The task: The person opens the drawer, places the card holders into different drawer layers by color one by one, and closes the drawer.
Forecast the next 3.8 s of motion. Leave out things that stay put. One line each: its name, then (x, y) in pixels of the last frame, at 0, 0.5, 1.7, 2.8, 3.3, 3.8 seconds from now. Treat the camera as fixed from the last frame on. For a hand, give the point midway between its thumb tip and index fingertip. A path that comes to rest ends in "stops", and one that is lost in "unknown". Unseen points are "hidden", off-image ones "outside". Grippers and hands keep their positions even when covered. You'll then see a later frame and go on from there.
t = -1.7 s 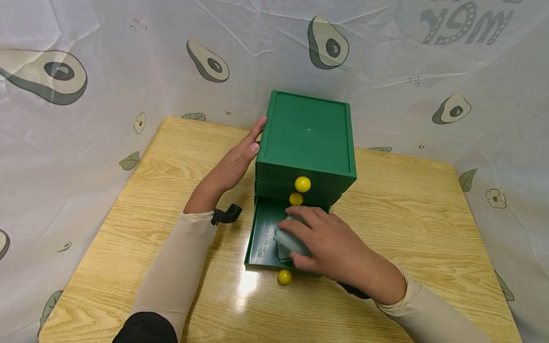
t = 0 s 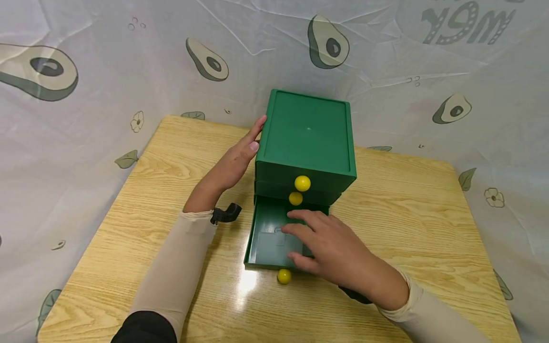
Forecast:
green drawer with yellow knob: (287, 240) (287, 240) (287, 240) (290, 233) (290, 221) (290, 211)
right hand: (279, 244) (271, 281) (268, 296) (272, 274) (273, 249) (273, 230)

